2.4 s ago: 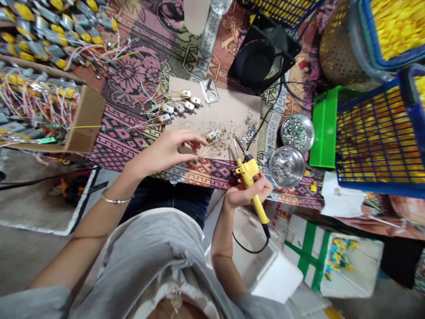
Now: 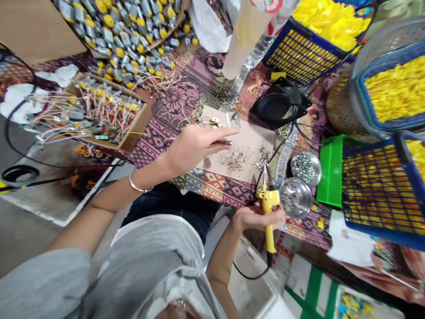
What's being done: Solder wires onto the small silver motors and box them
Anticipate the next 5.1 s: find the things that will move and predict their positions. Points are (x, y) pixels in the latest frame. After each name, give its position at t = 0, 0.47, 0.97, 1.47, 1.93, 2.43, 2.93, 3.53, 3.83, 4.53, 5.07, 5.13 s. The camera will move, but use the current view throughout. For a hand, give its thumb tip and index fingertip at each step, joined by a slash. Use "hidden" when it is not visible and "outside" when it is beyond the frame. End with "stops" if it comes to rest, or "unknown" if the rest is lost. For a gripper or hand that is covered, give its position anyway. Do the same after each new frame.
small silver motor with wires: (225, 142) (84, 83) (92, 126) (93, 150) (94, 140) (102, 141) (109, 142) (114, 143) (116, 143) (116, 141) hidden hidden
left hand: (227, 143)/(241, 132) (104, 96)/(92, 72) (102, 126)/(102, 117) (107, 152)/(114, 140) (93, 149)/(95, 129) (123, 145)/(129, 148) (119, 149)/(114, 131) (107, 139)/(123, 137) (108, 137)/(124, 139) (108, 137)/(125, 134) (134, 132)/(150, 130) (173, 146)/(185, 144)

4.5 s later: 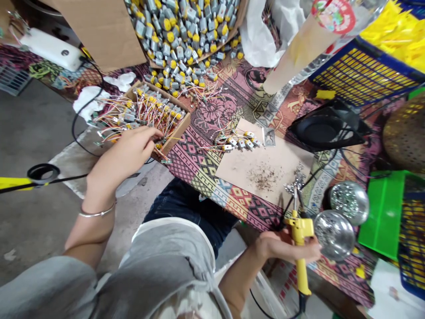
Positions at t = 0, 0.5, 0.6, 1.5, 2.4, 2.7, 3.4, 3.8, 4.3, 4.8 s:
yellow soldering iron: (299, 239) (299, 238) (299, 239) (296, 236) (304, 247) (303, 246) (302, 246) (303, 245) (301, 243) (300, 242)
small silver motor with wires: (227, 147) (227, 147) (227, 147) hidden (246, 158) stops
left hand: (152, 140)/(165, 138) (184, 143)/(195, 142) (214, 159)/(225, 159) unknown
right hand: (317, 247)/(306, 243) (316, 247)/(309, 243) (317, 248)/(311, 243) (318, 246)/(302, 236) (321, 260)/(310, 250) (320, 259)/(307, 247) (321, 259)/(306, 248) (321, 256)/(307, 247) stops

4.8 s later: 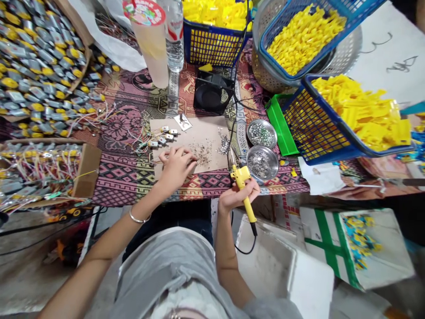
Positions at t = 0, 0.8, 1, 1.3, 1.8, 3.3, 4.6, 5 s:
left hand: (195, 161)/(197, 162) (215, 150)/(216, 152) (215, 150)/(215, 151) (206, 150)/(209, 155) (190, 156)/(205, 153) (203, 154)/(204, 157) (193, 154)/(195, 158) (186, 158)/(191, 162)

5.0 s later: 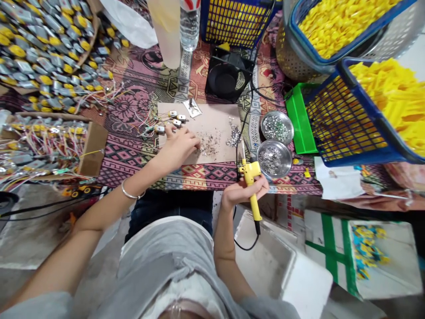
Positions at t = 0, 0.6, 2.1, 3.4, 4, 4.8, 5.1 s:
yellow soldering iron: (251, 181) (252, 180) (237, 182) (242, 180) (239, 181) (235, 185) (233, 186)
left hand: (193, 147)/(197, 151) (180, 127)/(183, 128) (185, 149)/(190, 151) (183, 152)/(189, 151) (193, 157)/(193, 159) (198, 156)/(198, 158) (198, 156)/(198, 159)
right hand: (263, 180)/(258, 180) (263, 179)/(258, 181) (248, 174)/(244, 181) (254, 175)/(248, 180) (249, 175)/(245, 178) (244, 181)/(242, 183) (242, 181)/(239, 184)

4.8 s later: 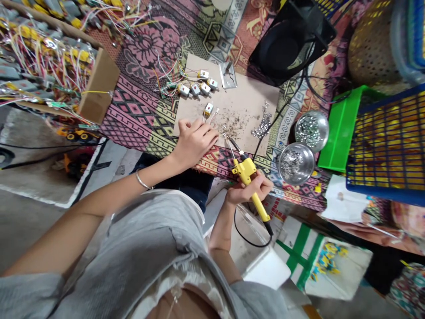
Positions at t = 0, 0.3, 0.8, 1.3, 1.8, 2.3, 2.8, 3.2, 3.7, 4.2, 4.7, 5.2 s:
right hand: (262, 178)/(255, 179) (259, 177)/(252, 179) (255, 175)/(250, 176) (255, 175)/(250, 177) (259, 180)/(253, 181) (252, 179)/(249, 180) (248, 180)/(246, 179) (254, 179)/(250, 181) (251, 179)/(250, 180) (250, 178)/(248, 179) (250, 176)/(248, 179) (266, 185)/(257, 187)

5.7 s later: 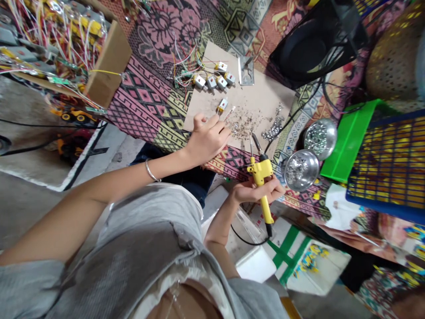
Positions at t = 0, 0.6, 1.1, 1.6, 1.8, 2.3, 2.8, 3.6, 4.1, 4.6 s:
left hand: (228, 133)/(227, 138) (230, 134)/(227, 136) (226, 127)/(225, 130) (214, 133)/(219, 122) (198, 124)/(209, 124) (239, 120)/(236, 127) (229, 124)/(230, 132) (208, 120)/(209, 122) (203, 118)/(206, 121) (200, 119)/(204, 122)
right hand: (277, 183)/(267, 183) (275, 184)/(266, 186) (271, 179)/(260, 179) (276, 185)/(266, 181) (279, 186)/(271, 184) (282, 187)/(274, 188) (283, 187)/(273, 186) (284, 187)/(273, 185) (276, 182)/(265, 179) (278, 182)/(268, 179)

